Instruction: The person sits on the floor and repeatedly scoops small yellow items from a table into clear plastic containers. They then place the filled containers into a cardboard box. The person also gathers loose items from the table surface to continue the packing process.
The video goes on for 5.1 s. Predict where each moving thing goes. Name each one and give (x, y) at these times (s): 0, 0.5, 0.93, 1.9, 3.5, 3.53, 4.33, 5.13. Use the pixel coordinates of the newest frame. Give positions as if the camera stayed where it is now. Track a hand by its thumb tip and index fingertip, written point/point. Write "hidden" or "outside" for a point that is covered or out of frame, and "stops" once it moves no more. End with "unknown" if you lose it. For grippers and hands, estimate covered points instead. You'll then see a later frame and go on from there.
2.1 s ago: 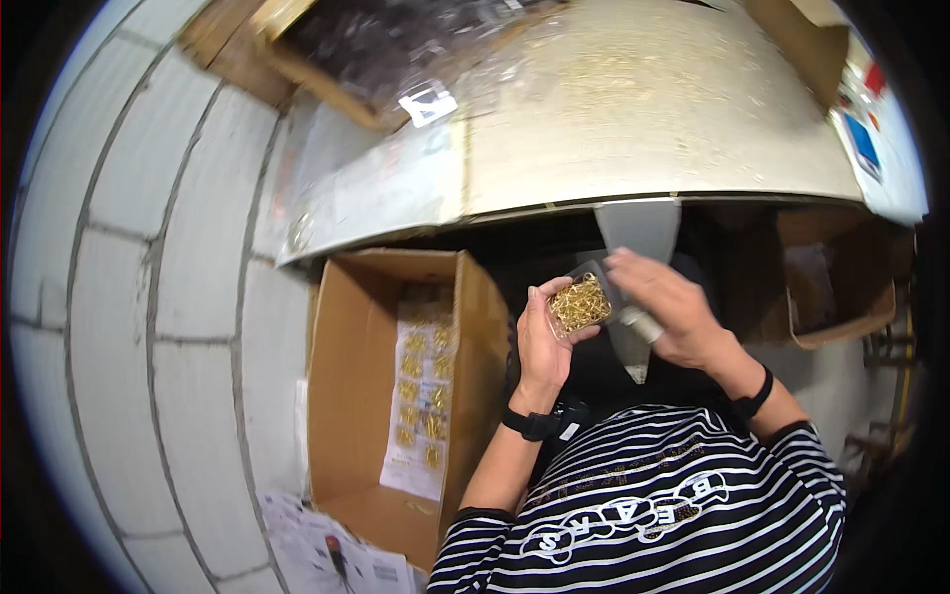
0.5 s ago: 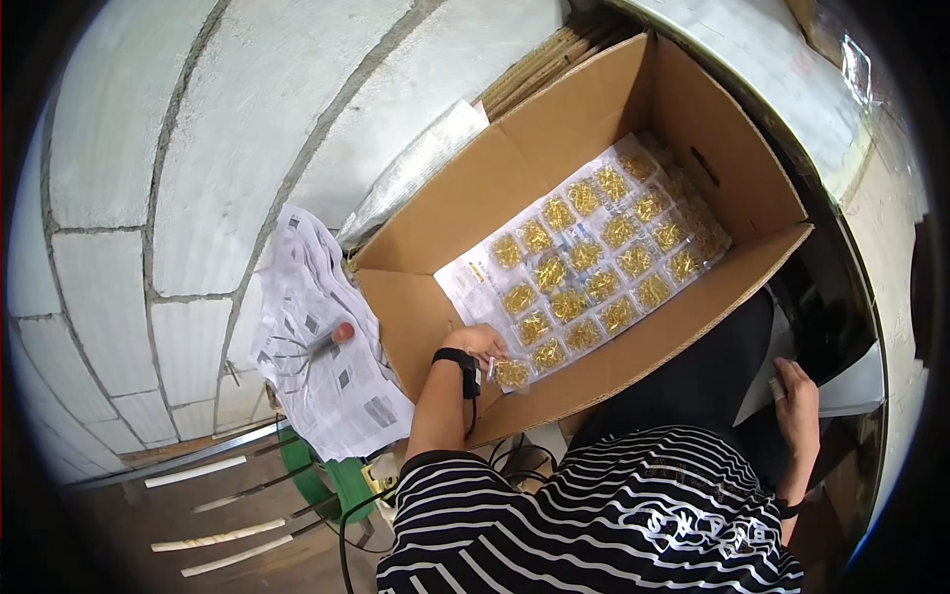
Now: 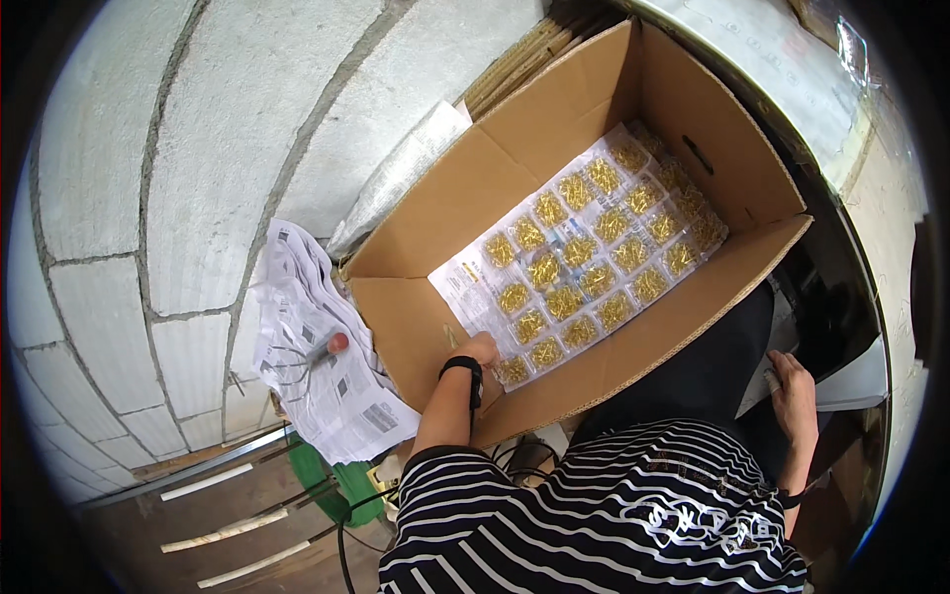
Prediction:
clear plastic container of gold pins: hidden hidden hidden hidden (880, 340) (870, 349) (775, 379) (772, 387)
left hand: (493, 361)/(493, 362) (494, 350)/(491, 349) (495, 352)/(499, 354) (474, 331)/(474, 327) (890, 301)/(893, 306) (879, 305)/(882, 322) (800, 340)/(797, 352) (790, 356)/(789, 378)
right hand: (771, 378)/(773, 354) (772, 379)/(771, 356) (766, 377)/(766, 355) (763, 388)/(764, 363) (862, 378)/(874, 370) (850, 385)/(859, 380) (892, 298)/(908, 279) (856, 453)/(874, 440)

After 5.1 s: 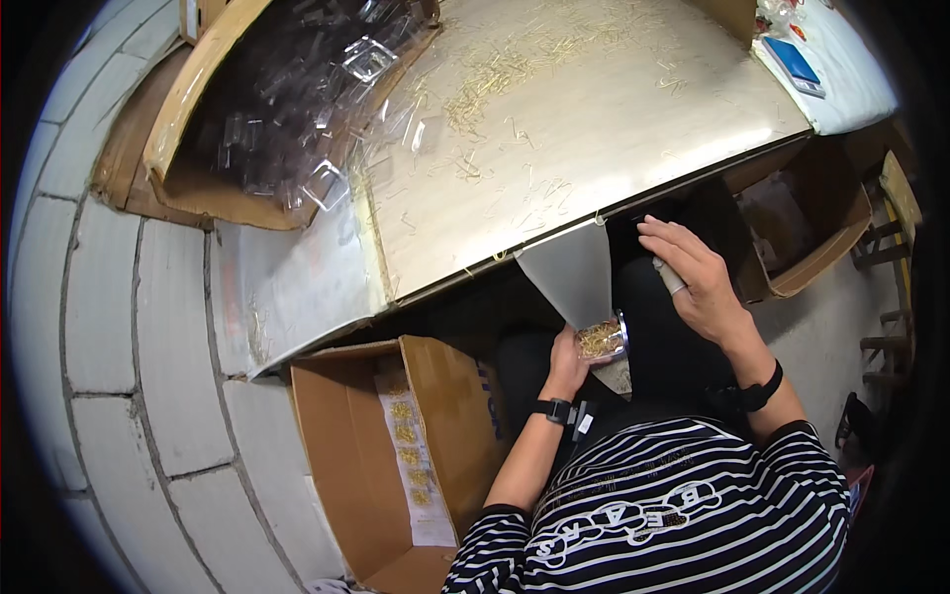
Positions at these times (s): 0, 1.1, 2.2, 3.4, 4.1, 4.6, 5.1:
clear plastic container of gold pins: (601, 340) (599, 339) (590, 358) (575, 343) (550, 338) (545, 348) (504, 358)
left hand: (575, 316)/(603, 314) (565, 317)/(585, 313) (569, 330)/(588, 329) (548, 328)/(564, 317) (549, 358)/(538, 318) (509, 345)/(530, 323) (463, 367)/(482, 346)
right hand: (666, 262)/(649, 236) (539, 157)/(532, 121) (616, 366)/(593, 335) (621, 350)/(584, 324) (610, 362)/(572, 334) (570, 374)/(533, 349) (655, 558)/(628, 579)

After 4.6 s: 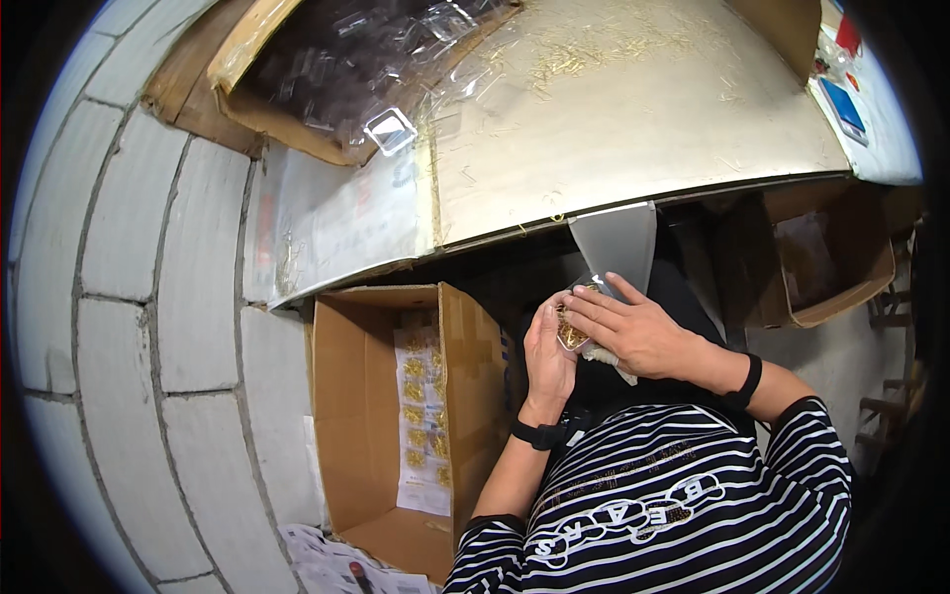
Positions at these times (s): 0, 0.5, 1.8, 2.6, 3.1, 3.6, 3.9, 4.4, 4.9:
clear plastic container of gold pins: (579, 318) (515, 330) (379, 474) (433, 510) (449, 503) (438, 504) (440, 504) (437, 492) (437, 492)
left hand: (546, 308)/(568, 291) (497, 322)/(518, 306) (395, 471)/(399, 466) (449, 503)/(455, 501) (457, 494)/(454, 489) (483, 507)/(457, 500) (480, 507)/(454, 498) (454, 503)/(448, 502) (447, 502)/(451, 503)
right hand: (598, 348)/(569, 314) (674, 519)/(644, 541) (635, 338)/(633, 317) (644, 326)/(630, 308) (632, 334)/(617, 320) (635, 333)/(619, 322) (633, 333)/(618, 321) (632, 334)/(619, 323) (629, 343)/(618, 329)

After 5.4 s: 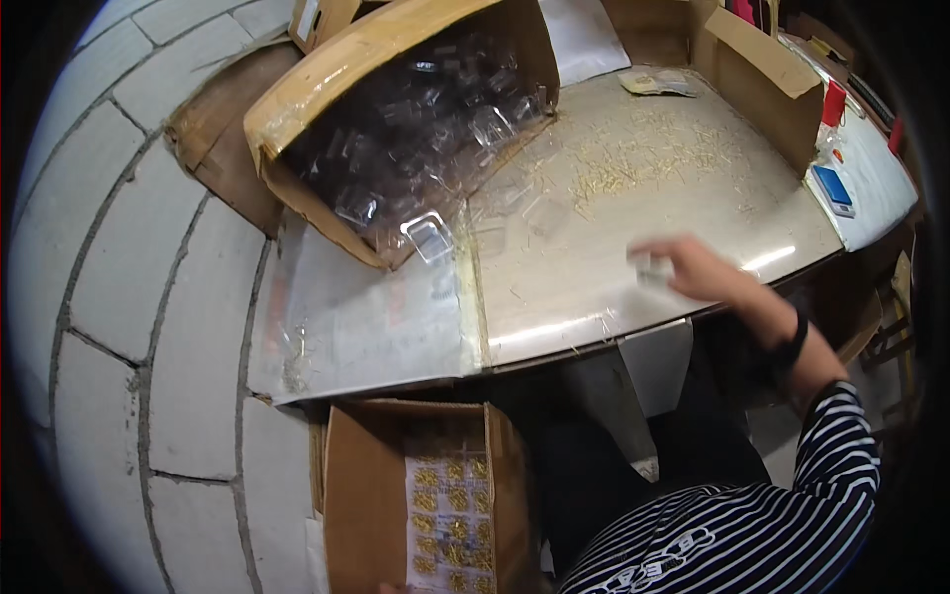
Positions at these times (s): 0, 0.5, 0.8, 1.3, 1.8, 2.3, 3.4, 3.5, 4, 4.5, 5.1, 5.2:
clear plastic container of gold pins: hidden hidden (538, 233) (577, 401) (648, 424) (650, 432) (634, 435) (634, 437) (650, 429) (646, 434) (643, 446) (643, 444)
bunch of loose gold pins: (616, 175) (589, 221) (664, 252) (652, 274) (651, 362) (654, 431) (637, 433) (636, 435) (651, 428) (650, 432) (651, 447) (652, 446)
left hand: (407, 589)/(396, 582) (510, 224)/(498, 224) (522, 230)/(516, 232) (553, 406)/(557, 398) (626, 401)/(642, 399) (630, 409)/(646, 407) (627, 419)/(633, 417) (626, 419)/(632, 417) (626, 403)/(644, 402) (625, 409)/(643, 410) (621, 430)/(638, 426) (621, 428)/(639, 424)
right hand: (638, 276)/(629, 256) (602, 225)/(597, 193) (677, 236)/(669, 206) (662, 247)/(657, 220) (639, 329)/(623, 296) (720, 392)/(708, 382) (594, 250)/(575, 236) (599, 253)/(581, 238) (688, 378)/(666, 358) (714, 415)/(701, 403) (686, 427)/(676, 404) (680, 435)/(670, 409)

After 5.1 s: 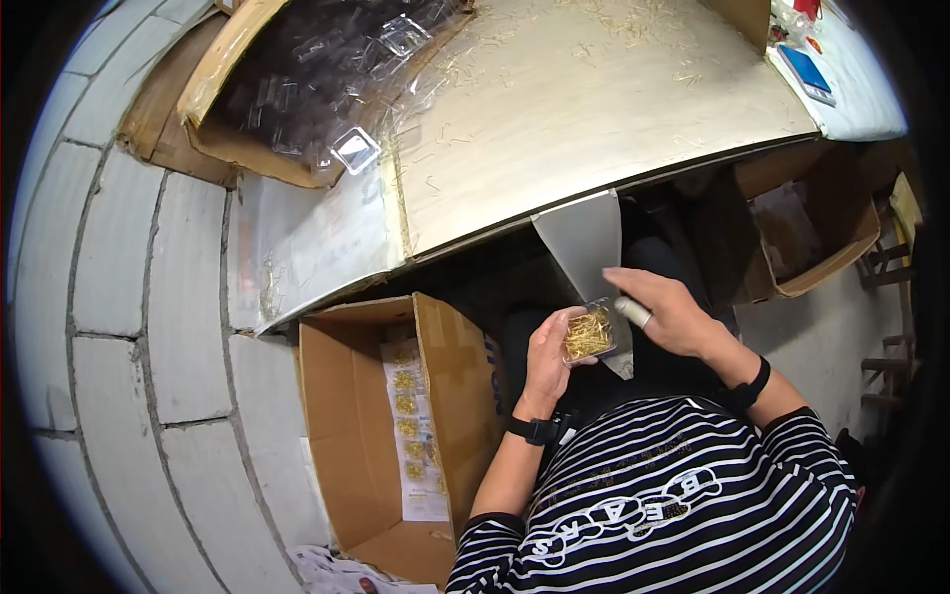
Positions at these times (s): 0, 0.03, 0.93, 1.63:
clear plastic container of gold pins: (589, 333) (588, 331) (571, 313) (516, 324)
bunch of loose gold pins: (588, 333) (587, 331) (571, 315) (514, 324)
left hand: (561, 314)/(584, 311) (560, 312)/(583, 308) (539, 302)/(562, 290) (466, 319)/(502, 304)
right hand: (628, 312)/(613, 285) (621, 320)/(605, 290) (603, 323)/(583, 284) (600, 290)/(578, 257)

